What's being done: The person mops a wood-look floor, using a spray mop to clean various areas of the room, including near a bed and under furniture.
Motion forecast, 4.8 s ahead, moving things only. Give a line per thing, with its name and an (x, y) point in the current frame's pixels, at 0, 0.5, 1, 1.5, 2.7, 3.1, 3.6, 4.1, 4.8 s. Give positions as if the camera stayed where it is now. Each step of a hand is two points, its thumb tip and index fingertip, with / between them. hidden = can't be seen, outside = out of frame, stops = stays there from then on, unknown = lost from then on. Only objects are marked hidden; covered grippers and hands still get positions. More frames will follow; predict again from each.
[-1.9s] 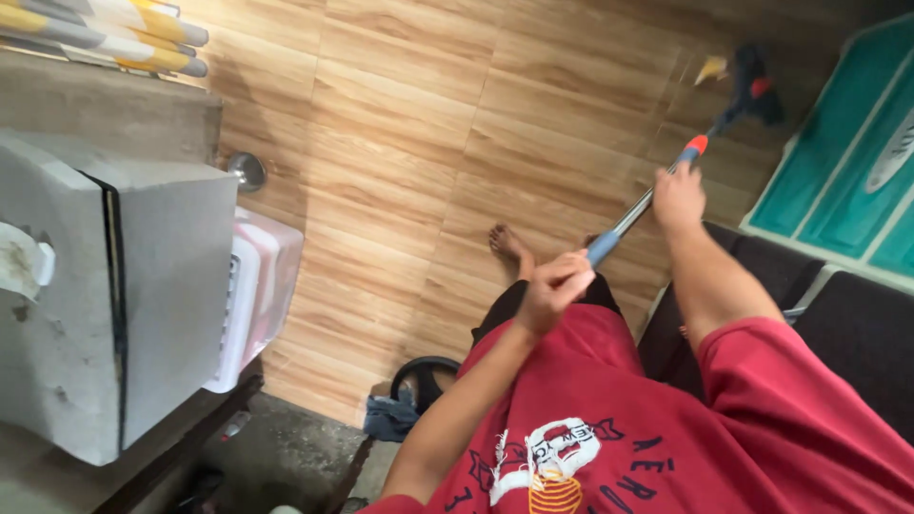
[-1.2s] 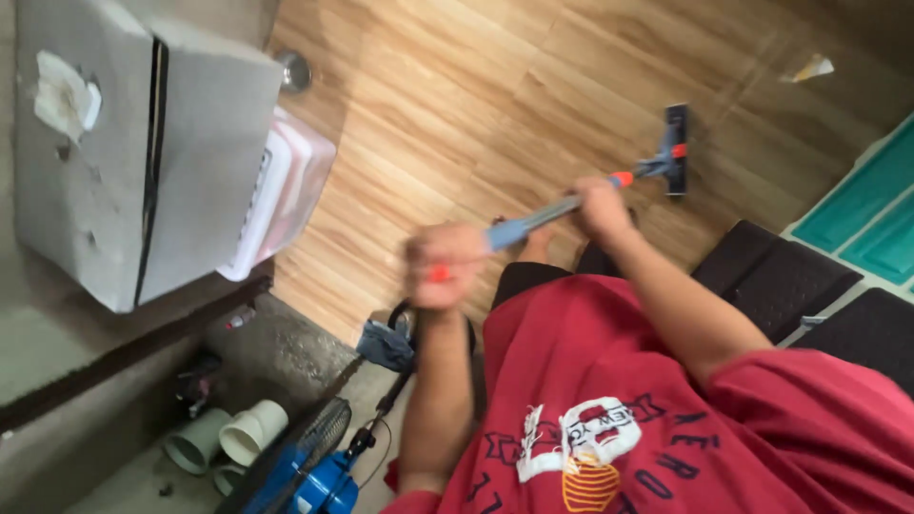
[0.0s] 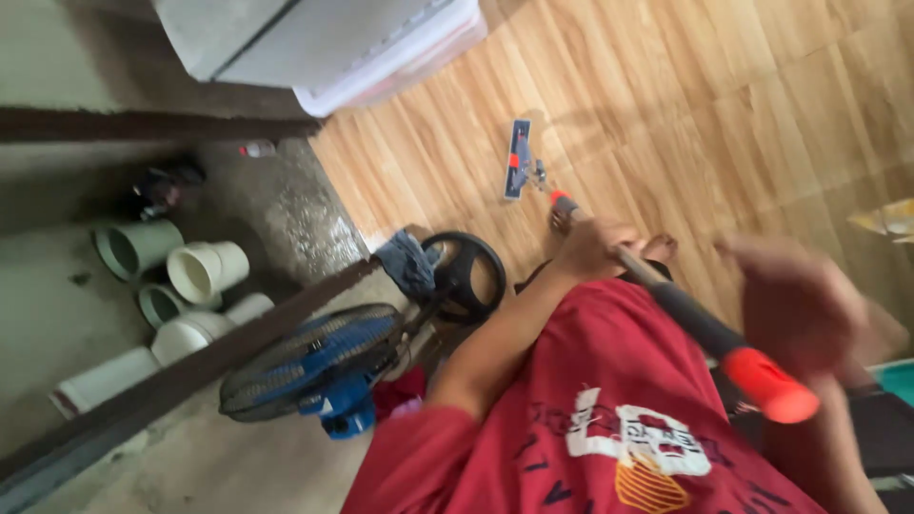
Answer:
blue and orange sponge mop: (566, 207) (540, 196) (419, 195) (647, 96) (365, 111) (249, 153) (210, 69) outside outside
left hand: (648, 247)/(636, 245) (627, 225)/(619, 225) (480, 225)/(480, 216) (792, 106)/(789, 109) (448, 102)/(446, 101) (313, 144)/(315, 144) (337, 103)/(321, 121) (539, 35)/(524, 42) (727, 57)/(718, 49)
right hand: (803, 265)/(742, 252) (795, 330)/(735, 316) (537, 246)/(521, 246) outside (525, 38)/(518, 32) (307, 133)/(303, 128) (146, 46)/(157, 59) (337, 60)/(346, 55) outside

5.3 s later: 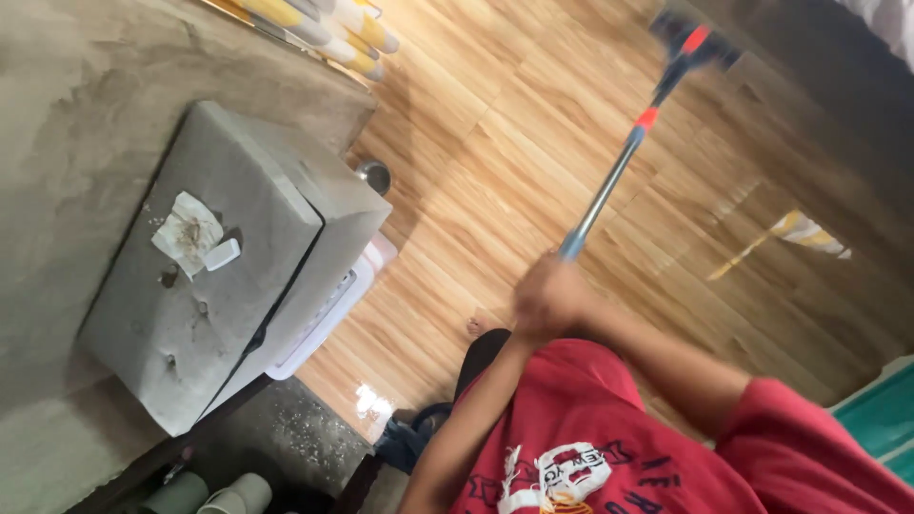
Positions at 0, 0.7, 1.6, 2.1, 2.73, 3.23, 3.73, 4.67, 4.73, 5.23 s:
blue and orange sponge mop: (640, 131) (576, 277) (782, 399) outside outside outside outside outside outside (551, 513)
left hand: (577, 298)/(560, 267) (538, 368)/(529, 358) (730, 428)/(715, 425) outside (785, 497)/(784, 488) (702, 513)/(694, 509) outside (838, 478)/(819, 480) (837, 483)/(822, 485) (593, 453)/(590, 456)
right hand: (521, 275)/(520, 259) (453, 475)/(451, 461) outside outside outside outside outside outside outside outside

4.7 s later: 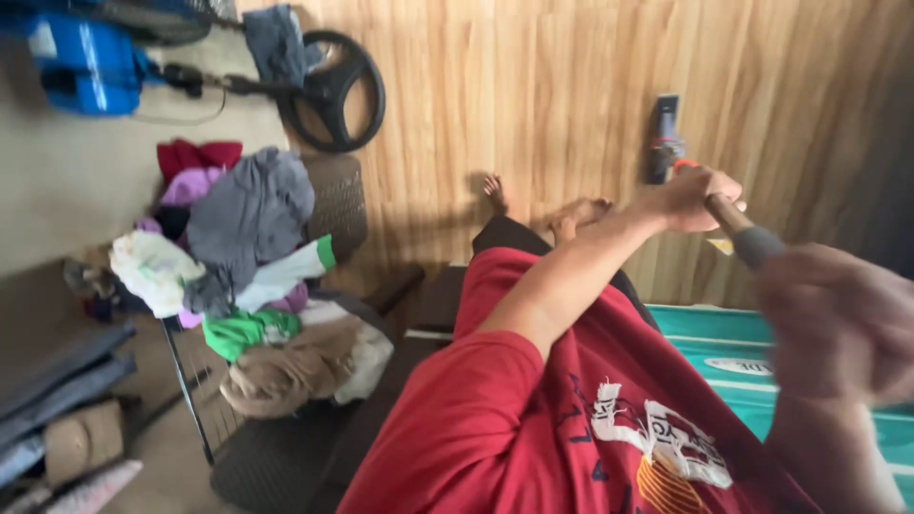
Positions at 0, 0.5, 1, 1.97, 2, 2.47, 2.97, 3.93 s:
blue and orange sponge mop: (684, 170) (458, 45) (552, 94) (862, 274) (857, 263) (567, 15) outside outside
left hand: (738, 211)/(720, 210) (516, 97)/(511, 98) (554, 170)/(549, 163) (814, 316)/(793, 304) (816, 316)/(797, 302) (596, 129)/(589, 115) outside (799, 133)/(797, 111)
right hand: (781, 276)/(785, 276) (577, 156)/(582, 161) (614, 225)/(598, 229) outside outside (667, 153)/(676, 139) outside outside/(868, 10)

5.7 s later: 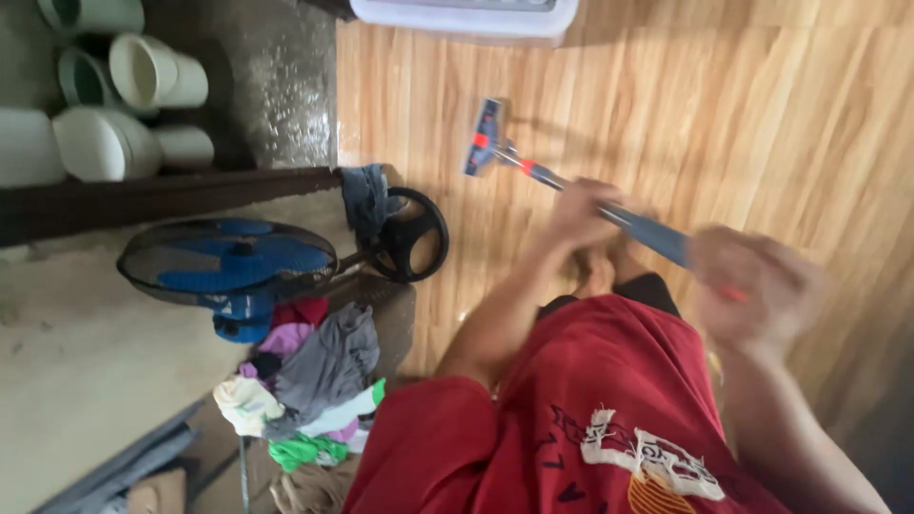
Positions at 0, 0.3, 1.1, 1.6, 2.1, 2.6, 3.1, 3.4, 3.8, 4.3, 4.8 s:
blue and orange sponge mop: (543, 174) (510, 146) (324, 77) (396, 36) (338, 51) (240, 60) (266, 49) (235, 38) (188, 62) (157, 54) (160, 51)
left hand: (611, 221)/(613, 211) (600, 180)/(602, 173) (421, 99)/(420, 94) (489, 60)/(494, 57) (434, 83)/(435, 78) (356, 84)/(358, 51) outside (190, 74)/(197, 85) (139, 82)/(150, 93) (101, 74)/(136, 86) (111, 43)/(139, 55)
right hand: (713, 256)/(710, 247) (732, 187)/(738, 175) (359, 28)/(377, 52) (502, 55)/(524, 76) (424, 62)/(432, 77) (286, 51)/(303, 40) (322, 72)/(333, 65) (241, 48)/(246, 45) (139, 61)/(151, 64) (169, 73)/(174, 73) (186, 68)/(188, 71)

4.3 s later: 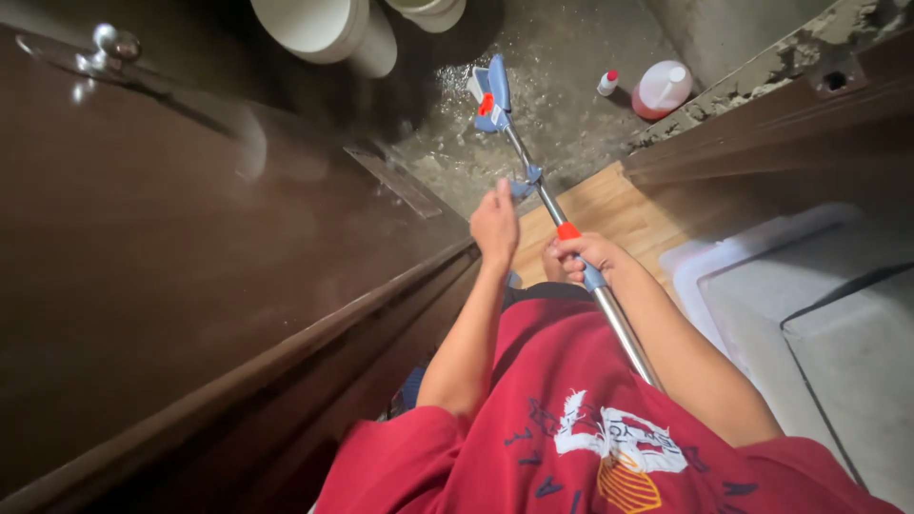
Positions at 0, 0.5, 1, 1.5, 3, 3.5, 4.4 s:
blue and orange sponge mop: (567, 233) (572, 235) (599, 256) (619, 296) (600, 246) (588, 261) (597, 268)
left hand: (503, 184)/(506, 204) (558, 210)/(558, 227) (479, 173)/(486, 191) (536, 142)/(533, 148) (615, 276)/(615, 259) (609, 285)/(611, 263) (541, 190)/(547, 182)
right hand: (555, 251)/(554, 247) (563, 246)/(560, 246) (588, 279)/(591, 273) (620, 316)/(619, 299) (575, 167)/(575, 159) (522, 151)/(529, 156) (611, 277)/(608, 297)

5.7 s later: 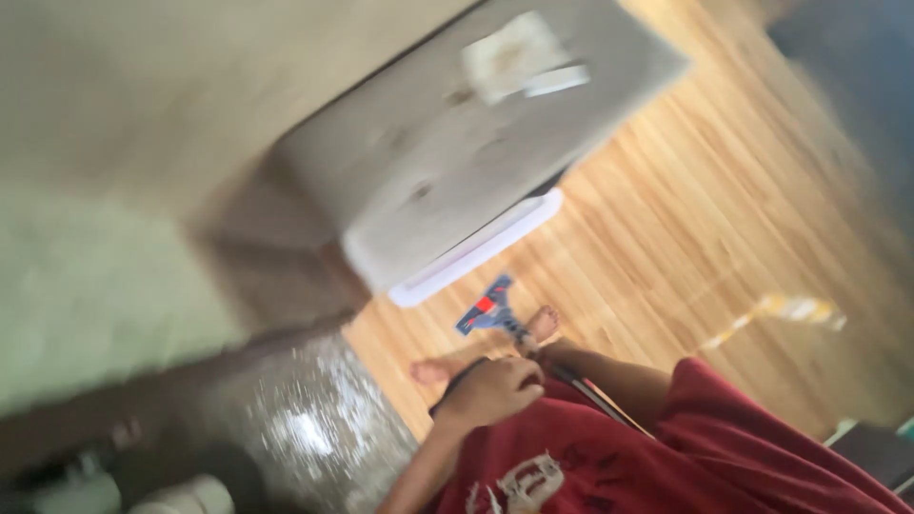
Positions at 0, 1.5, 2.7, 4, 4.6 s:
blue and orange sponge mop: (531, 347) outside (833, 102) (837, 101) (875, 118)
left hand: (538, 394)/(535, 386) (865, 115)/(849, 113) (839, 100)/(824, 111) (782, 182)/(768, 188) (877, 118)/(864, 126)
right hand: (528, 361)/(531, 360) (826, 129)/(832, 117) (838, 91)/(837, 86) (785, 177)/(780, 176) (859, 136)/(884, 122)

